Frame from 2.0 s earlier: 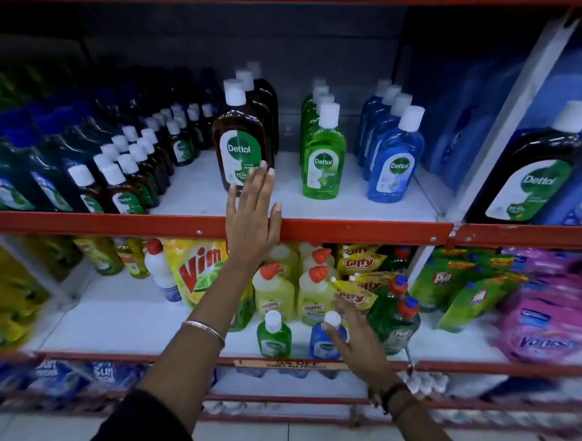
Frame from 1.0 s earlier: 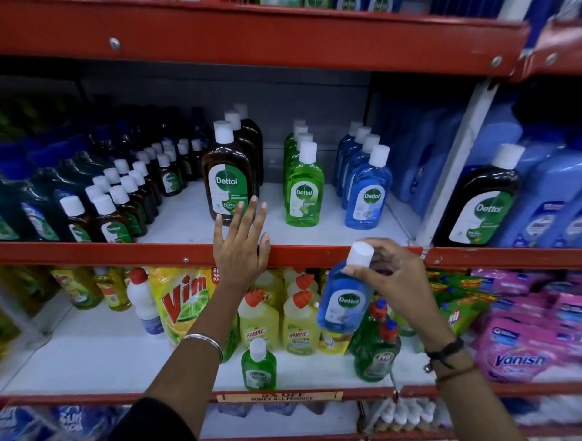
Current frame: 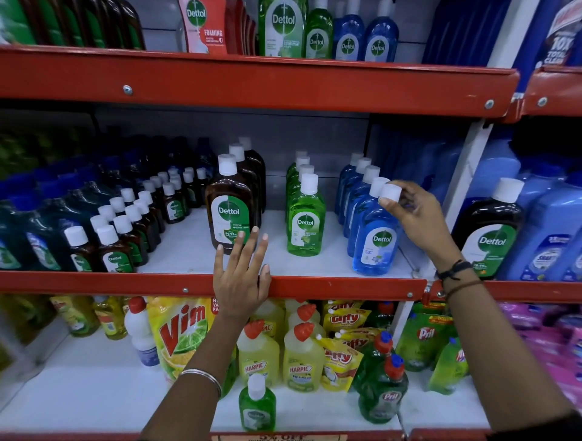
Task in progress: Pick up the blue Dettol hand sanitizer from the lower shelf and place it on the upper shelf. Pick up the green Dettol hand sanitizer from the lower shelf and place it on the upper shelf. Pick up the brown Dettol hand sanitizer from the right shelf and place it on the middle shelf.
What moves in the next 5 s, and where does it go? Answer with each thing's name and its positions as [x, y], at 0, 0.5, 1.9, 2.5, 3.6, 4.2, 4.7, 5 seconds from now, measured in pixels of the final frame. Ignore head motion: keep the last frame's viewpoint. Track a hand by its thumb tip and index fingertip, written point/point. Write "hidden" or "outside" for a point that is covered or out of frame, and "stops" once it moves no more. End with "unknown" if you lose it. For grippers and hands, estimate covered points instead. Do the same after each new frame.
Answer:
small green Dettol bottle: [257, 406] [257, 406] [264, 378] [302, 231] [309, 233] stops
left hand: [263, 260]/[260, 233] [263, 260]/[260, 233] [233, 258]/[232, 229] [233, 260]/[232, 229] [233, 261]/[233, 232] [248, 249]/[238, 218] stops
right hand: [380, 201]/[385, 187] [376, 206]/[390, 192] [260, 364]/[271, 343] [303, 187]/[318, 168] [328, 203]/[345, 184] [459, 231]/[538, 232] [451, 236]/[534, 228] [453, 238]/[531, 233]

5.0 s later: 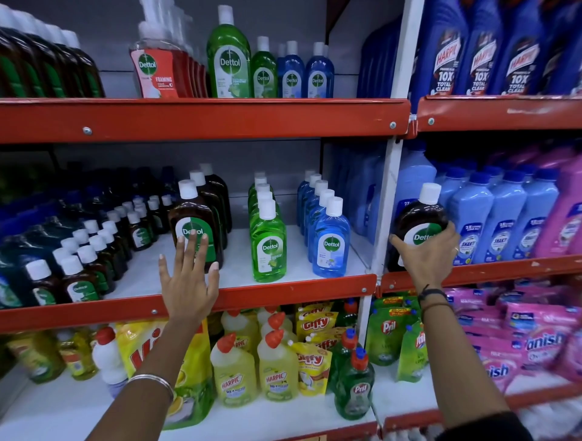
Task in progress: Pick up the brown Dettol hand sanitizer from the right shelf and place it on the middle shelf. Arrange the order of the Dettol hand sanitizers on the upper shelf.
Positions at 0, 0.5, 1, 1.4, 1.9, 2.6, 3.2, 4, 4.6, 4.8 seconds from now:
large brown Dettol bottle: [420, 231] [398, 229] [220, 235] [197, 243] [193, 244] [193, 245] [186, 243] stops
left hand: [211, 265]/[199, 236] [194, 266]/[184, 239] [161, 274]/[150, 245] [162, 275]/[153, 244] [159, 271]/[156, 244] [133, 251]/[162, 235] [125, 246]/[155, 233] [149, 259]/[163, 236] [237, 242]/[246, 226] [235, 243]/[247, 228]
right hand: [391, 235]/[450, 224] [357, 229]/[432, 216] [176, 245]/[250, 213] [160, 246]/[227, 225] [167, 239]/[224, 232] [244, 235]/[216, 241] [234, 237]/[211, 244] [267, 249]/[253, 240] [310, 230]/[283, 232] [312, 231]/[283, 234]

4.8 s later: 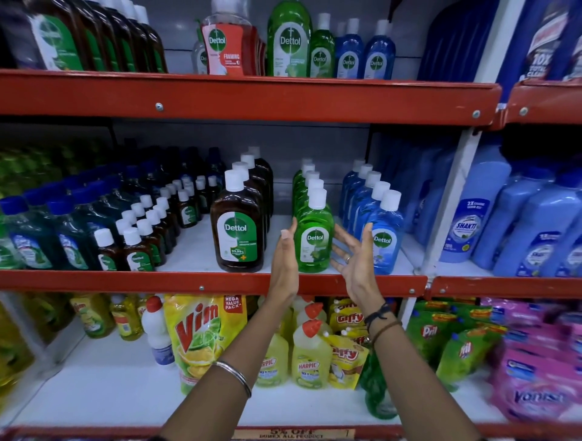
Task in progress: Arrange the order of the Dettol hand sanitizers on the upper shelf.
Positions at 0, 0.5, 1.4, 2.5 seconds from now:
left hand: [287, 230]/[297, 215] [283, 226]/[295, 213] [356, 222]/[371, 212] [367, 224]/[378, 214]
right hand: [367, 225]/[332, 225] [362, 226]/[332, 226] [437, 237]/[403, 225] [454, 227]/[403, 227]

